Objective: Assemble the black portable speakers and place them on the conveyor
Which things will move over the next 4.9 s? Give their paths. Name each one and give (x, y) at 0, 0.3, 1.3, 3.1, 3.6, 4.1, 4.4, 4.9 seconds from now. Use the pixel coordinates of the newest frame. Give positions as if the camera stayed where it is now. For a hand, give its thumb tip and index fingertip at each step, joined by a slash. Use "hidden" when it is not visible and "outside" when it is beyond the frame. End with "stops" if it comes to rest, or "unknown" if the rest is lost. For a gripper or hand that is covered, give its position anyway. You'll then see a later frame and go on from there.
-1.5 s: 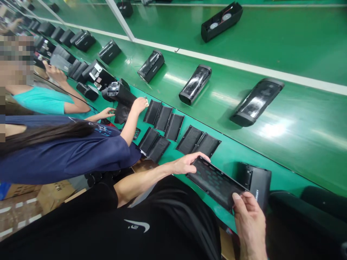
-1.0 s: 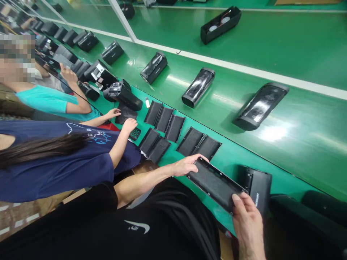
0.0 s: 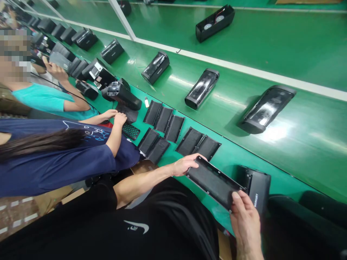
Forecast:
black speaker grille panel: (215, 183) (215, 183) (215, 182) (200, 148) (200, 134) (205, 164) hidden hidden
black portable speaker body: (268, 109) (268, 109) (268, 109) (263, 105) (232, 121) (183, 154) (179, 163) (173, 161)
left hand: (198, 169)/(207, 162) (201, 162)/(207, 161) (199, 162)/(207, 160) (203, 126)/(215, 136) (193, 123)/(212, 128) (209, 142)/(216, 149) (209, 147)/(219, 149) (210, 146)/(212, 137)
right hand: (233, 192)/(236, 192) (233, 191)/(235, 191) (233, 188)/(233, 190) (268, 113)/(279, 116) (249, 123)/(256, 119) (215, 158)/(250, 140) (211, 159)/(248, 143) (206, 188)/(237, 159)

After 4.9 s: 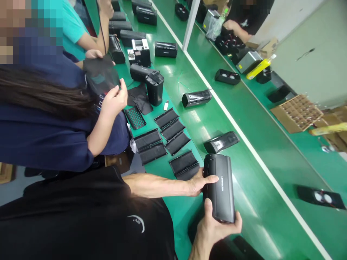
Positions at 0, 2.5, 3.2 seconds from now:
black portable speaker body: (219, 188) (199, 224) hidden
left hand: (216, 179)/(214, 171) (147, 106)/(147, 119) (197, 157)/(194, 158)
right hand: (206, 213)/(227, 198) (198, 228)/(187, 225) unknown

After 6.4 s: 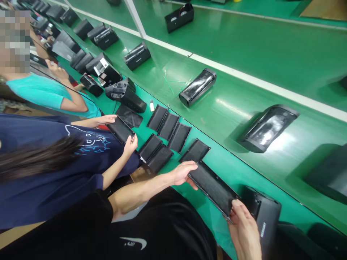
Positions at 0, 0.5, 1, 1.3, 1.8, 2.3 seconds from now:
right hand: (232, 199)/(232, 201) (233, 200)/(235, 201) (235, 202)/(239, 202) (235, 201)/(240, 203) (234, 199)/(239, 201) (239, 197)/(239, 199)

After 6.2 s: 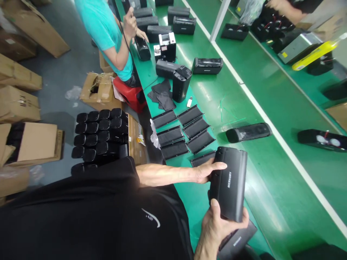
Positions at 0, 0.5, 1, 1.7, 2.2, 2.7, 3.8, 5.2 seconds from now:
black portable speaker body: (228, 183) (218, 207) (204, 240) (207, 216) (218, 230) (223, 249) (210, 225) (210, 221)
left hand: (222, 166)/(225, 162) (200, 187)/(207, 186) (180, 228)/(191, 190) (193, 186)/(204, 172) (201, 187)/(208, 171) unknown

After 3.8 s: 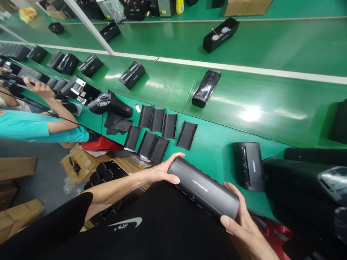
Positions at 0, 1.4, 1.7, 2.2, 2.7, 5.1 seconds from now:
black portable speaker body: (203, 189) (206, 185) (215, 160) (217, 167) (210, 185) (209, 159)
left hand: (179, 184)/(184, 155) (181, 177)/(184, 154) (182, 154)/(189, 141) (201, 166)/(206, 133) (184, 177)/(190, 151) (213, 154)/(210, 126)
right hand: (225, 211)/(227, 185) (226, 201)/(233, 182) (232, 186)/(259, 159) (215, 183)/(233, 155) (222, 203)/(235, 183) (224, 178)/(221, 162)

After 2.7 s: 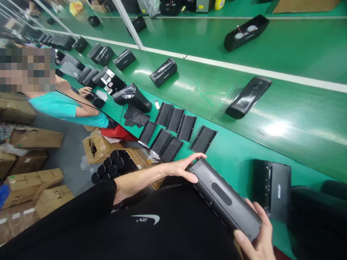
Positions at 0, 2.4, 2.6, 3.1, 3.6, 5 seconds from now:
black speaker grille panel: hidden (229, 179) (226, 179) (217, 178) (210, 178) hidden
black portable speaker body: (224, 199) (227, 170) (221, 172) (232, 184) (218, 179) (229, 174)
left hand: (198, 184)/(206, 158) (236, 168)/(236, 135) (243, 185)/(251, 146) (241, 195)/(238, 175) (230, 166)/(223, 154) (238, 180)/(238, 155)
right hand: (236, 222)/(253, 203) (241, 195)/(238, 176) (246, 188)/(267, 168) (242, 192)/(253, 176) (226, 175)/(228, 167) (242, 187)/(256, 172)

